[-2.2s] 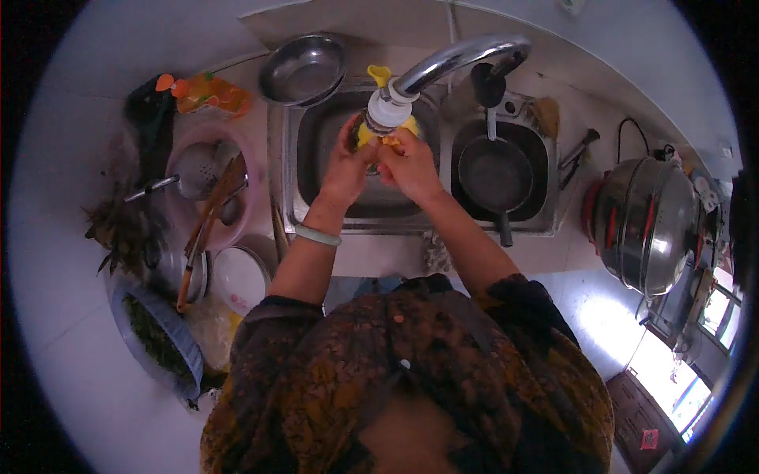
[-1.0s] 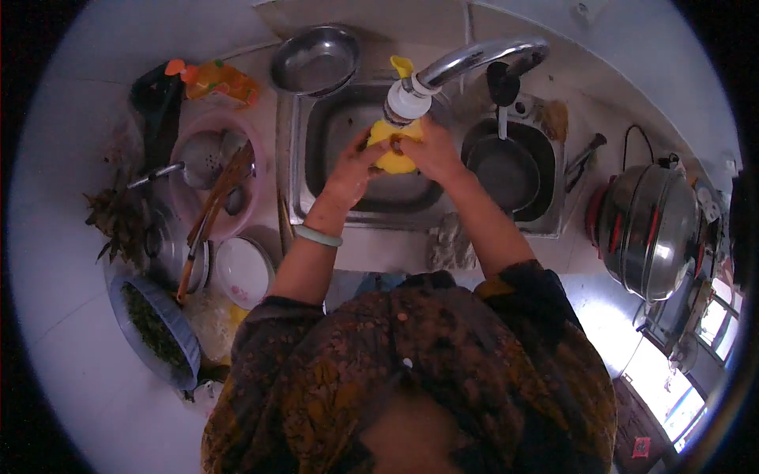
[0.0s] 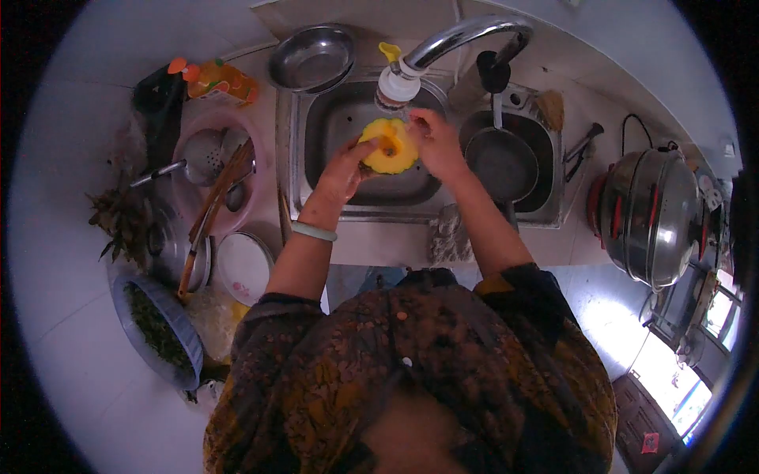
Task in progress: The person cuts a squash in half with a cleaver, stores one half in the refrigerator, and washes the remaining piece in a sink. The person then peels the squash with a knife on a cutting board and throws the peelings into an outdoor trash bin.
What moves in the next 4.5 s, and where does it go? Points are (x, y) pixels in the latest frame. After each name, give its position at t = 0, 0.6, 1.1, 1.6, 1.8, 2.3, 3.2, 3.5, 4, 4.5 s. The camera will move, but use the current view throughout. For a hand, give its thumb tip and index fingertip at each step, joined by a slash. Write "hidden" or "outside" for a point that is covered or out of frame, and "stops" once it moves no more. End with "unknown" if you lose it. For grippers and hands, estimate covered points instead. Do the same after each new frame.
yellow squash piece with green rind: (388, 147) (378, 146) (366, 122) (407, 126) (403, 124) (391, 129) (395, 134) (395, 145) (388, 160) (358, 182)
left hand: (374, 141)/(381, 137) (372, 133)/(377, 133) (370, 124)/(352, 102) (405, 154)/(402, 120) (381, 141)/(364, 121) (387, 126)/(380, 120) (394, 147)/(383, 124) (395, 158)/(384, 137) (376, 166)/(369, 142) (344, 191)/(342, 169)
right hand: (407, 125)/(408, 115) (386, 134)/(386, 127) (412, 134)/(415, 131) (413, 117)/(403, 116) (419, 125)/(408, 110) (427, 134)/(439, 117) (509, 110)/(508, 105) (480, 144)/(489, 123) (412, 172)/(413, 136) (368, 192)/(381, 155)

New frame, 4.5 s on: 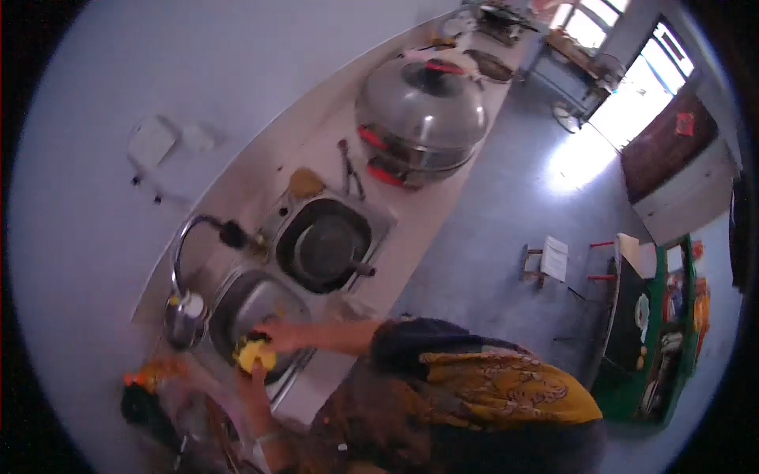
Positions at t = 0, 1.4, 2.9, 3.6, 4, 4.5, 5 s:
yellow squash piece with green rind: (255, 354) (588, 170) (498, 62) stops
steel cleaver: hidden (540, 52) (502, 42) (500, 47) (501, 64) stops
left hand: (251, 366)/(244, 356) (567, 159)/(560, 152) (506, 68)/(491, 57) (502, 66)/(491, 58) (500, 62)/(498, 59) stops
right hand: (263, 354)/(251, 330) (598, 170)/(592, 170) (505, 62)/(503, 62) (510, 58)/(506, 58) (516, 63)/(511, 63) stops

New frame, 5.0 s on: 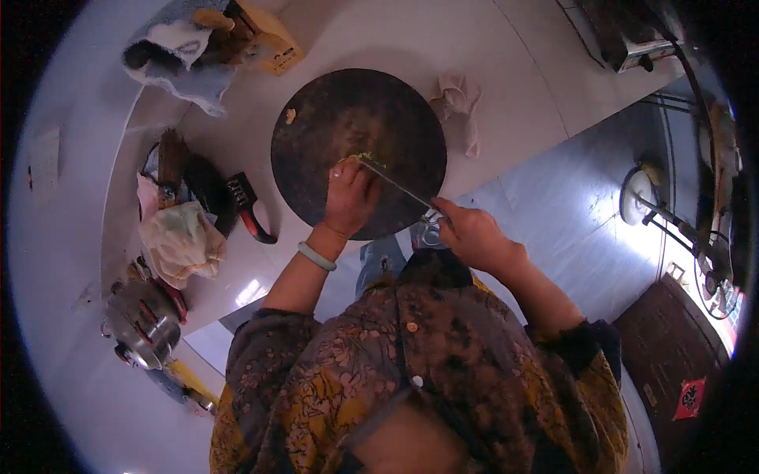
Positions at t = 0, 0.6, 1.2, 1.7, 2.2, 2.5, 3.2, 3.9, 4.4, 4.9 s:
yellow squash piece with green rind: (359, 168) (366, 171) (367, 179) (353, 173) (352, 168) (353, 170) (357, 177) (361, 180) (368, 182) (369, 183)
steel cleaver: (397, 185) (389, 183) (401, 154) (384, 178) (379, 187) (380, 181) (384, 180) (392, 155) (382, 185) (381, 178)
left hand: (375, 183)/(374, 169) (373, 183)/(373, 170) (383, 192)/(377, 169) (362, 203)/(370, 183) (365, 186)/(368, 168) (364, 185)/(366, 170) (371, 191)/(364, 166) (376, 198)/(353, 158) (373, 190)/(374, 174) (374, 191)/(376, 174)
right hand: (442, 225)/(439, 200) (431, 219)/(426, 197) (425, 201)/(423, 182) (428, 215)/(422, 192) (425, 225)/(420, 199) (421, 220)/(418, 199) (420, 213)/(415, 196) (416, 199)/(413, 186) (418, 232)/(417, 208) (414, 229)/(415, 206)

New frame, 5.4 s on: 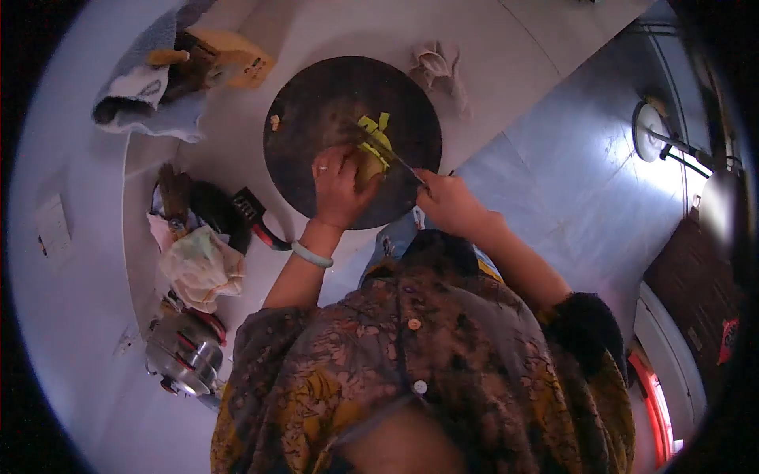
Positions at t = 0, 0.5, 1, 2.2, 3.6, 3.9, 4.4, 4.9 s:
yellow squash piece with green rind: (366, 166) (363, 169) (371, 168) (370, 164) (358, 180) (358, 179) (367, 177) (369, 180)
steel cleaver: (389, 152) (387, 154) (398, 145) (384, 156) (374, 174) (371, 172) (369, 152) (378, 159)
left hand: (375, 177)/(360, 151) (383, 182)/(345, 145) (382, 185)/(365, 142) (380, 174)/(382, 159) (376, 185)/(374, 165) (377, 183)/(375, 162) (380, 188)/(365, 163) (376, 194)/(364, 159)
right hand: (421, 192)/(417, 178) (423, 198)/(420, 186) (428, 190)/(424, 173) (436, 200)/(428, 179) (434, 204)/(424, 177) (429, 204)/(421, 177) (416, 187)/(409, 169) (424, 192)/(418, 169)

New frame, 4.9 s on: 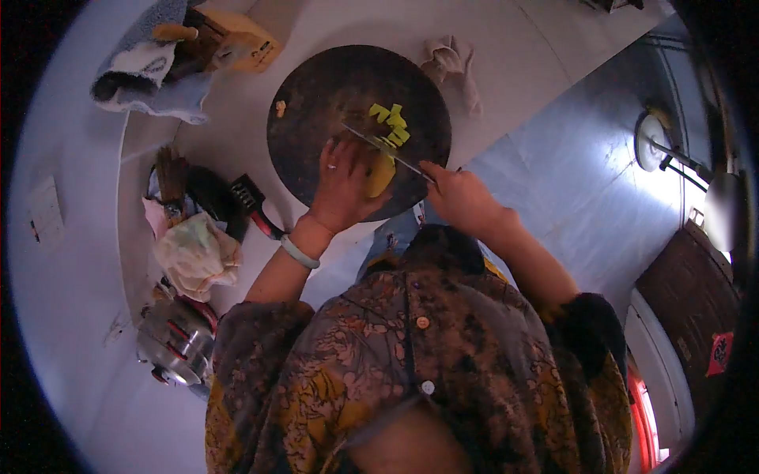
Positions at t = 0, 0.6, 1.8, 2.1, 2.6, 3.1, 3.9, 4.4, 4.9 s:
yellow squash piece with green rind: (376, 173) (373, 172) (376, 170) (372, 169) (370, 172) (369, 172) (365, 182) (365, 185) (358, 189)
steel cleaver: (387, 152) (382, 164) (375, 149) (386, 133) (391, 144) (372, 161) (370, 178) (384, 163) (359, 178)
left hand: (382, 188)/(372, 151) (379, 178)/(379, 157) (381, 177)/(379, 159) (383, 185)/(368, 151) (371, 188)/(368, 144) (375, 181)/(384, 162) (374, 198)/(376, 183) stops
right hand: (432, 188)/(426, 164) (440, 202)/(431, 174) (426, 184)/(418, 166) (418, 180)/(413, 163) (429, 191)/(425, 168) (431, 198)/(423, 171) (420, 213)/(416, 195) (411, 201)/(409, 175) (416, 214)/(408, 184)

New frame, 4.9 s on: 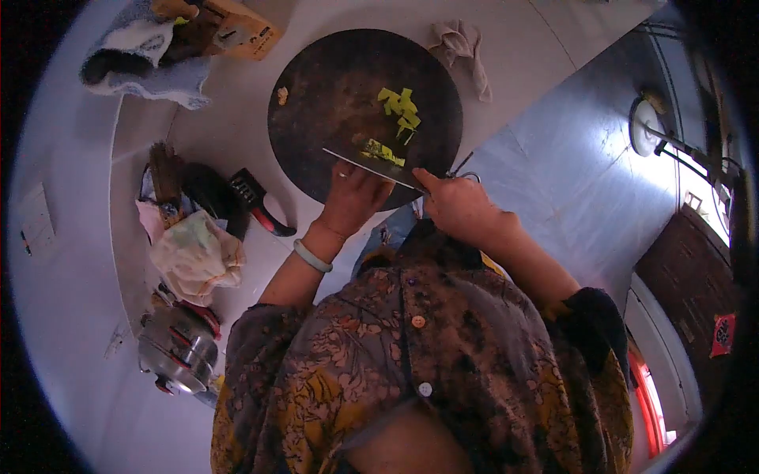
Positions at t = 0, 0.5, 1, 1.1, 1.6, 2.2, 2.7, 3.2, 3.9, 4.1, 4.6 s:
yellow squash piece with green rind: (370, 177) (371, 181) (378, 172) (374, 173) (375, 169) (372, 171) (372, 171) (377, 168) (375, 168) (375, 169) (385, 165)
steel cleaver: (371, 165) (358, 161) (381, 129) (384, 121) (399, 131) (370, 160) (373, 160) (376, 146) (370, 148) (372, 150) (394, 132)
left hand: (386, 185)/(388, 166) (387, 186)/(388, 166) (392, 196)/(378, 161) (392, 195)/(359, 154) (372, 190)/(375, 145) (382, 179)/(388, 160) (380, 179)/(383, 159) (379, 177)/(384, 160) (380, 176)/(383, 159) (381, 180)/(380, 159) (384, 188)/(381, 144)
right hand: (432, 200)/(422, 170) (422, 195)/(415, 165) (419, 170)/(414, 156) (423, 167)/(418, 154) (439, 178)/(433, 156) (431, 197)/(423, 168) (432, 204)/(427, 171) (428, 186)/(423, 159) (423, 188)/(418, 156) (424, 188)/(419, 158) (435, 177)/(428, 156)

